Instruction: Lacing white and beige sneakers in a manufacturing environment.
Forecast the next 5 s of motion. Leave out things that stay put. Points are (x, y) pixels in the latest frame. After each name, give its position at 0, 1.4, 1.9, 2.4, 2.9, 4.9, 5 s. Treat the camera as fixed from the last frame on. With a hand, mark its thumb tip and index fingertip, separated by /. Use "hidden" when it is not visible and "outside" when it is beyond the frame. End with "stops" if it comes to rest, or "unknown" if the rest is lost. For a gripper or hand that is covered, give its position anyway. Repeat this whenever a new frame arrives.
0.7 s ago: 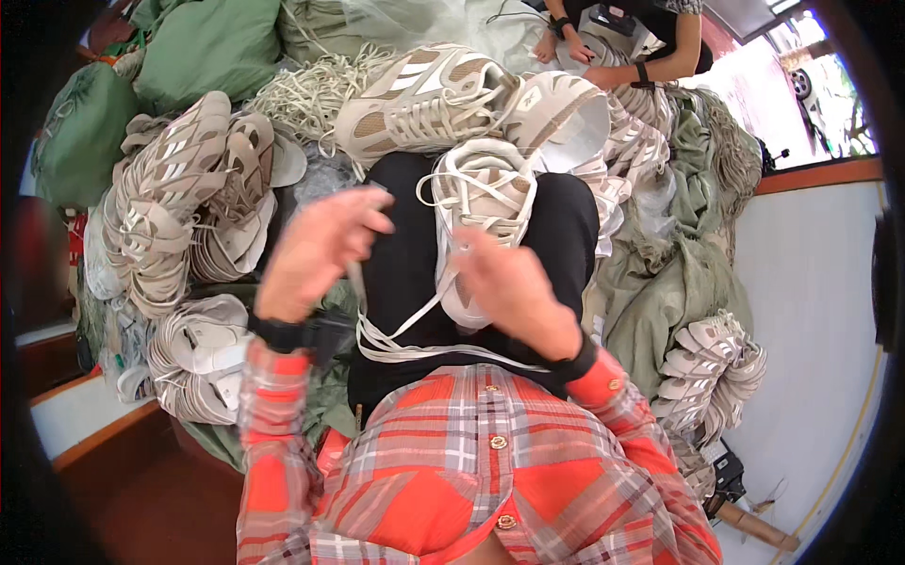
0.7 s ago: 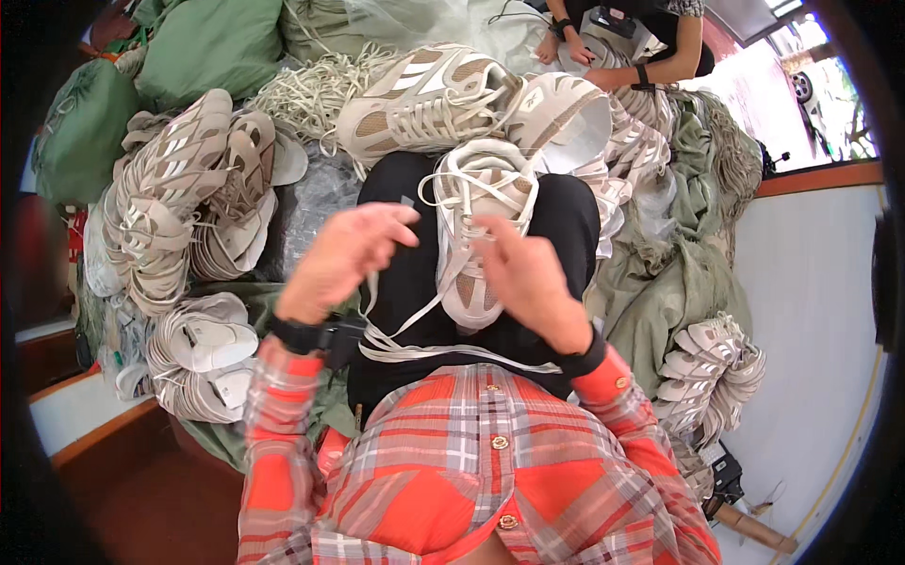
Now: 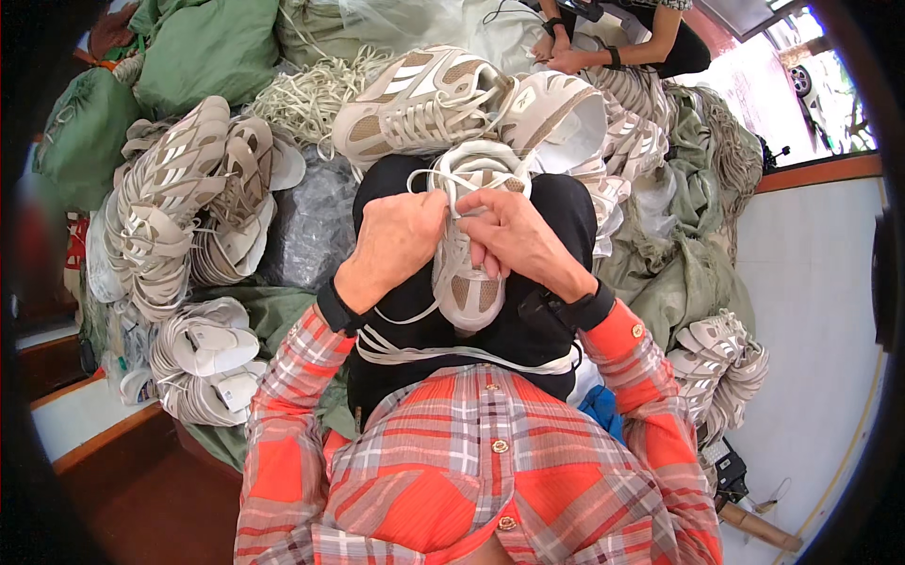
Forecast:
flat off-white shoelace: (450, 215) (425, 218) (551, 208) (624, 245) (510, 238) (492, 239) (496, 245)
left hand: (442, 210)/(434, 210) (321, 218)/(337, 191) (429, 223)/(445, 225) (514, 240)/(538, 221) (483, 209)/(483, 198) (477, 245)/(483, 238) (499, 242)/(504, 236)
right hand: (466, 225)/(461, 218) (578, 148)/(566, 153) (746, 223)/(740, 203) (789, 282)/(788, 275) (538, 222)/(538, 222) (509, 266)/(512, 244) (505, 270)/(510, 255)

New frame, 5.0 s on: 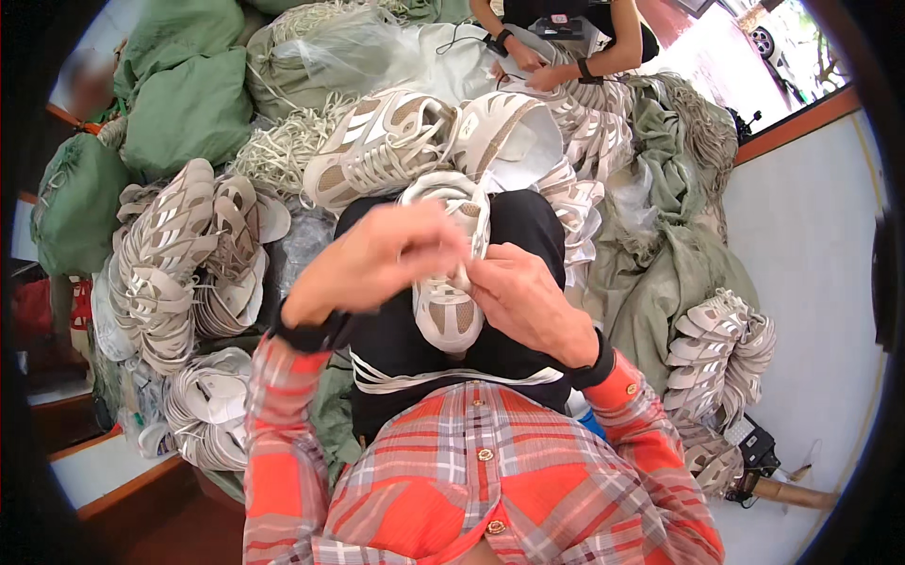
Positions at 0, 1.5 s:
left hand: (449, 265)/(453, 260) (421, 208)/(404, 206)
right hand: (465, 290)/(467, 276) (512, 137)/(454, 95)

